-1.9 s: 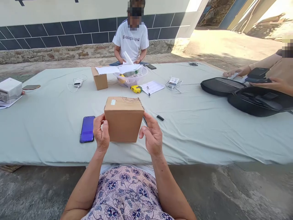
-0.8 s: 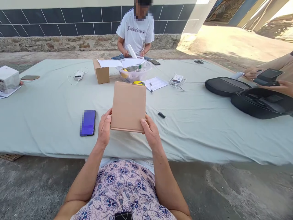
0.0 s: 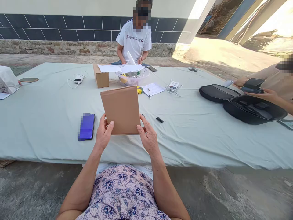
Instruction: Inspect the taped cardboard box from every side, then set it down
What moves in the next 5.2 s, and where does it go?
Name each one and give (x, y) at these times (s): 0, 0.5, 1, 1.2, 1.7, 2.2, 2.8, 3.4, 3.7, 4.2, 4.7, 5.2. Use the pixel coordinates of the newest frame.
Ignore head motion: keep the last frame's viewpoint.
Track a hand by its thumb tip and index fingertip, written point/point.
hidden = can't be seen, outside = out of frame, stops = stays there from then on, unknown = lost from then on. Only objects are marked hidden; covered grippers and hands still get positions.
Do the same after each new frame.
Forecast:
taped cardboard box with scribbles: (121, 111) (127, 109) stops
smartphone with purple screen: (87, 126) (87, 126) (87, 126) (87, 126) (92, 127) (96, 125) (104, 120) (120, 122) (125, 124) (107, 120) (83, 128) (81, 128)
left hand: (112, 121)/(108, 113) (118, 124)/(112, 116) (105, 126)/(102, 114) (81, 123)/(81, 120) (85, 124)/(86, 128) unknown
right hand: (139, 125)/(139, 114) (132, 130)/(137, 115) (134, 129)/(139, 119) (141, 126)/(146, 119) (143, 126)/(146, 119) (141, 127)/(144, 121) (142, 126)/(140, 122) (124, 147)/(124, 137) (125, 145)/(126, 140) (126, 144)/(124, 138) (135, 130)/(135, 129) (134, 128)/(137, 120)

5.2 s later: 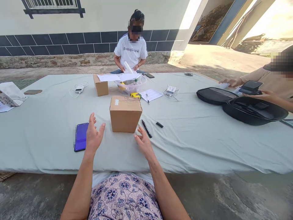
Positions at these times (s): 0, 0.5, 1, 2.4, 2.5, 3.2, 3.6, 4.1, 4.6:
taped cardboard box with scribbles: (125, 114) (123, 115) (131, 120) (126, 119) (125, 119) (121, 120) (120, 120) (126, 123) (133, 126)
left hand: (103, 124)/(93, 113) (118, 122)/(114, 111) (108, 128)/(106, 128) (110, 122)/(107, 117) (113, 122)/(106, 117) (104, 125)/(105, 121) (104, 126)/(106, 122) (106, 126)/(101, 117) (118, 135)/(119, 121)
right hand: (134, 134)/(137, 127) (132, 133)/(133, 127) (141, 129)/(141, 125) (126, 122)/(145, 112) (130, 122)/(145, 112) (128, 132)/(133, 120) (123, 134)/(138, 105) (125, 119)/(130, 112) (133, 108)/(129, 109)

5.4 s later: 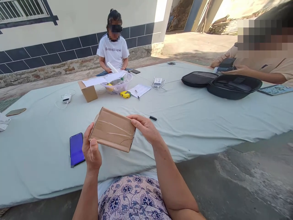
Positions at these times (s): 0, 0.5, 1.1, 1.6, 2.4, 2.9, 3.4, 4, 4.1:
taped cardboard box with scribbles: (113, 130) (110, 127) (114, 126) (118, 129) (119, 149) (110, 143) (97, 137) (99, 137) (102, 138)
left hand: (93, 139)/(93, 125) (88, 136)/(88, 125) (116, 150)/(87, 128) (119, 145)/(103, 129) (125, 159)/(100, 124) (96, 142)/(86, 123) (72, 137)/(84, 127) (75, 137)/(86, 125) (77, 136)/(89, 125)
right hand: (130, 120)/(125, 119) (123, 149)/(130, 110) (134, 124)/(131, 119) (137, 124)/(135, 120) (135, 121)/(135, 126) (113, 143)/(123, 118) (112, 160)/(114, 124) (105, 166)/(118, 120) (109, 158)/(118, 120)

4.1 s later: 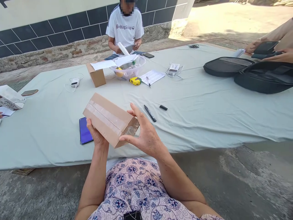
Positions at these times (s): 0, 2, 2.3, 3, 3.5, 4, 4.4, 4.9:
taped cardboard box with scribbles: (111, 120) hidden (118, 130) (120, 105) (127, 106) (130, 109) (132, 109) (133, 108)
right hand: (118, 138)/(129, 103) (145, 112)/(144, 102) (143, 108)/(139, 103) (148, 106)/(145, 102) (146, 107)/(151, 98) (149, 108)/(155, 97) (149, 108)/(159, 96) (151, 108)/(158, 99)

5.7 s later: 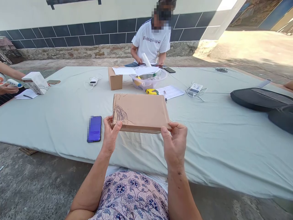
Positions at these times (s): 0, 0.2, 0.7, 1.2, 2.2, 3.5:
taped cardboard box with scribbles: (141, 113) (142, 112) (142, 112) (143, 114) (139, 118) (133, 122)
left hand: (119, 120)/(114, 118) (121, 121)/(114, 118) (123, 122)/(114, 118) (129, 126)/(115, 120) (119, 122)/(112, 116) (120, 123)/(108, 121)
right hand: (163, 127)/(169, 124) (163, 126)/(170, 124) (152, 129)/(170, 117) (152, 127)/(178, 115) (163, 128)/(166, 119) (156, 128)/(161, 121)

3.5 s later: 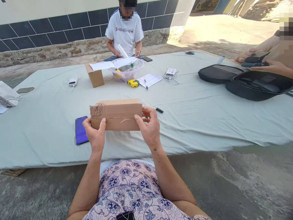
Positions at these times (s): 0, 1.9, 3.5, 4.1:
taped cardboard box with scribbles: (116, 115) (119, 124) (115, 115) (119, 125)
right hand: (136, 116)/(141, 109) (136, 115)/(140, 105) (145, 111)/(146, 105) (146, 110)/(143, 110)

